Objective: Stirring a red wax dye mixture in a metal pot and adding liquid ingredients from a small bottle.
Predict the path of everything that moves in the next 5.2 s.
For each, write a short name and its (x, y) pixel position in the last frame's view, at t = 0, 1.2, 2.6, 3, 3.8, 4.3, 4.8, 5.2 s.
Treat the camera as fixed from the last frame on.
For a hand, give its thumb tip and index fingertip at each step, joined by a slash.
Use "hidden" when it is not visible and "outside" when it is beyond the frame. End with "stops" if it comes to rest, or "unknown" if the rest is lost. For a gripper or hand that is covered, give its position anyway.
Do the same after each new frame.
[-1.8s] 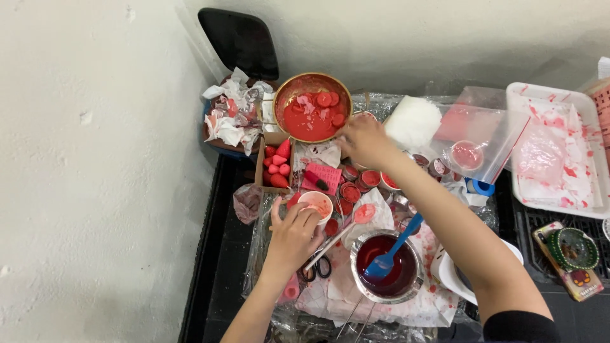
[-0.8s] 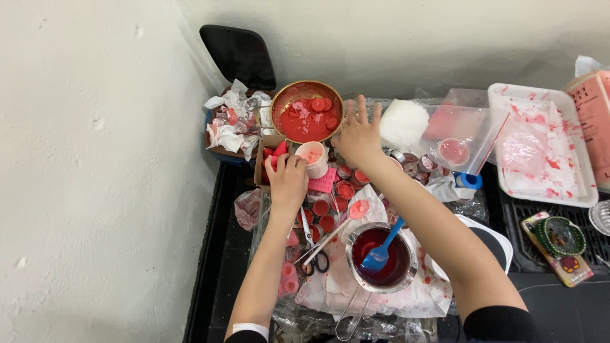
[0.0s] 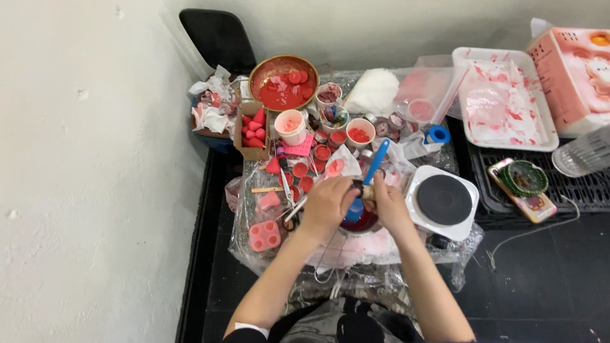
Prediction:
small black bottle cap: (356, 188) hidden (367, 186) (360, 187) (358, 182) (339, 175) (322, 187) (325, 187)
left hand: (357, 190)/(350, 183) (360, 184)/(357, 197) (363, 193)/(368, 176) (363, 177)/(344, 183) (350, 189)/(358, 174) (337, 176)/(335, 173) (318, 188)/(320, 187) (321, 190)/(322, 188)
right hand: (377, 177)/(370, 204) (376, 180)/(367, 189) (381, 190)/(374, 186) (367, 197)/(373, 187) (370, 201)/(379, 195) (374, 199)/(383, 187) (381, 185)/(383, 178) (369, 185)/(371, 177)

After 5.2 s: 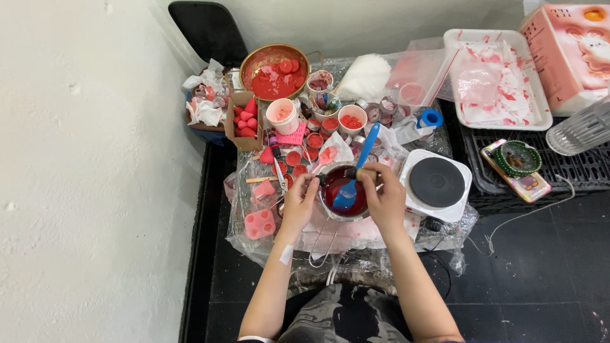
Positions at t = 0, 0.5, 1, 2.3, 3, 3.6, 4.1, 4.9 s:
small dark bottle with beige label: (363, 174) (360, 175) (379, 184) (357, 188) (354, 195) (370, 183) (367, 186) (369, 181)
small black bottle cap: (320, 178) (322, 179) (322, 180) (323, 178) (321, 178) (332, 180) (349, 186) (340, 186)
left hand: (317, 181)/(317, 179) (319, 181)/(320, 179) (320, 181)/(320, 179) (321, 181)/(318, 177) (319, 182)/(318, 177) (331, 185)/(329, 177) (348, 193)/(344, 181) (340, 196)/(337, 180)
right hand: (364, 175)/(367, 167) (368, 174)/(368, 168) (379, 183)/(385, 178) (356, 187)/(363, 180) (355, 192)/(360, 186) (387, 173)/(367, 184) (377, 176)/(365, 189) (380, 184)/(378, 180)

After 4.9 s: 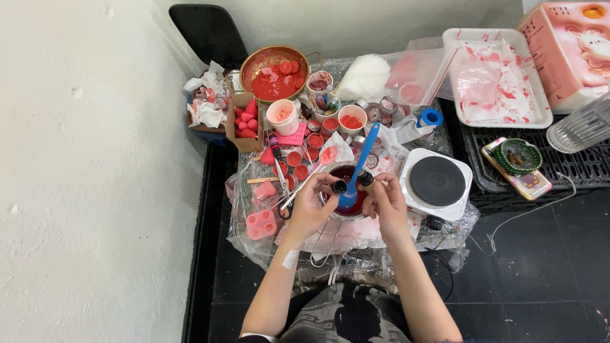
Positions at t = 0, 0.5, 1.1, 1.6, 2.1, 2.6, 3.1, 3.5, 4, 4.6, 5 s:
small dark bottle with beige label: (368, 181) (356, 185) (355, 185) (358, 187) (370, 182) (378, 178) (377, 178) (379, 181) (374, 182) (367, 186) (366, 187)
small black bottle cap: (338, 187) (332, 180) (337, 180) (340, 181) (331, 177) (340, 176) (340, 176) (335, 182) (343, 176) (347, 179) (350, 180)
left hand: (339, 196)/(335, 180) (331, 191)/(331, 174) (335, 189)/(333, 174) (337, 190)/(335, 176) (328, 185)/(326, 166) (342, 184)/(340, 172) (345, 184)/(342, 174) (339, 189)/(336, 177) (339, 187)/(338, 171) (342, 188)/(338, 179) (348, 188)/(347, 174)
right hand: (379, 183)/(377, 180) (359, 195)/(363, 180) (358, 195)/(360, 180) (355, 196)/(361, 181) (367, 191)/(374, 177) (375, 188)/(384, 175) (375, 187)/(384, 174) (375, 190)/(384, 177) (371, 191)/(380, 177) (364, 196)/(371, 183) (363, 195)/(369, 184)

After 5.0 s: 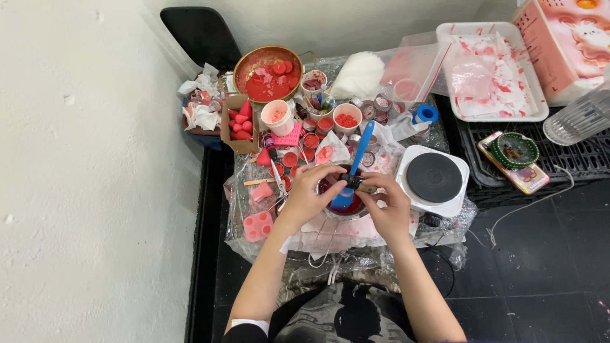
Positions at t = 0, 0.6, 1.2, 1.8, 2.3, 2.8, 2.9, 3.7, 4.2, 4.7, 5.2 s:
small dark bottle with beige label: (362, 185) (360, 186) (356, 188) (359, 184) (355, 187) (347, 191) (348, 191) hidden hidden (296, 107) (296, 107)
small black bottle cap: (345, 178) (342, 181) (345, 187) (350, 182) (348, 186) (341, 190) (342, 190) hidden hidden (295, 102) (295, 102)
blue silicone spatula: (355, 166) (355, 166) (355, 166) (355, 166) (355, 166) (355, 166) (355, 166) (355, 166) (355, 166) (357, 174) (356, 179)
left hand: (344, 187)/(342, 172) (338, 189)/(341, 174) (342, 194)/(342, 181) (345, 180)/(344, 178) (342, 182)/(337, 184) (334, 180)/(328, 187) (335, 180)/(330, 187) (300, 121)/(286, 115) (293, 106)/(298, 101) (329, 187)/(316, 165) (327, 242)/(308, 200)
right hand: (359, 193)/(364, 182) (357, 194)/(360, 181) (367, 180)/(358, 196) (366, 182)/(360, 192) (365, 183)/(358, 198) (356, 187)/(351, 202) (357, 185)/(349, 201) (355, 192)/(342, 170) (353, 181)/(345, 171) (356, 144)/(384, 126) (364, 175)/(367, 167)

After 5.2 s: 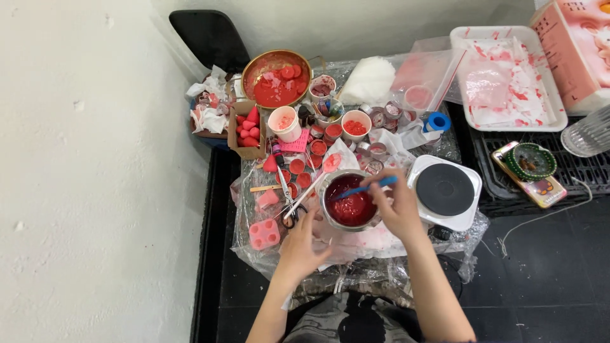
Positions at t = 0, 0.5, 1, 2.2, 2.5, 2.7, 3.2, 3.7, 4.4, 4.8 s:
blue silicone spatula: (365, 188) (385, 202) (384, 212) (379, 198) (386, 198) (387, 203) (377, 199) (390, 193) (379, 203) (388, 200)
left hand: (334, 251)/(315, 206) (324, 219)/(317, 199) (324, 223)/(317, 204) (330, 231)/(322, 210) stops
right hand: (374, 185)/(378, 176) (394, 197)/(389, 201) (396, 200)/(388, 209) (388, 191)/(381, 197) (396, 185)/(388, 194) (401, 185)/(390, 200) (384, 191)/(379, 199) (393, 198)/(404, 188) (388, 197)/(388, 198) (395, 193)/(395, 194)

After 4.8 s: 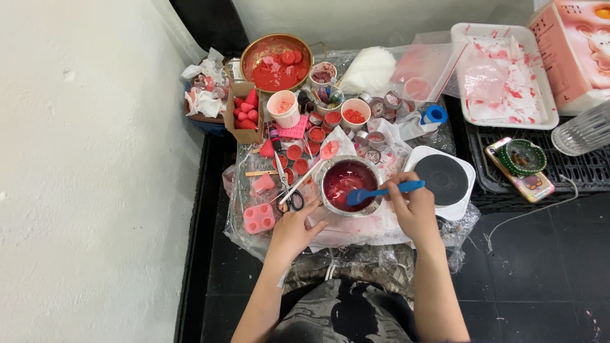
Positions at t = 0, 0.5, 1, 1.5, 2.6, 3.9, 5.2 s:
blue silicone spatula: (383, 191) (386, 172) (388, 191) (381, 207) (374, 201) stops
left hand: (326, 224)/(318, 203) (324, 227)/(319, 202) (326, 226)/(319, 201) (325, 226)/(318, 203) (271, 198)/(264, 173) (258, 212)/(241, 185) (268, 193)/(255, 171)
right hand: (391, 184)/(391, 185) (391, 167)/(393, 164) (393, 187)/(401, 190) (390, 204)/(390, 206) (376, 201)/(379, 200) (380, 197)/(383, 197) (377, 196)/(375, 196)

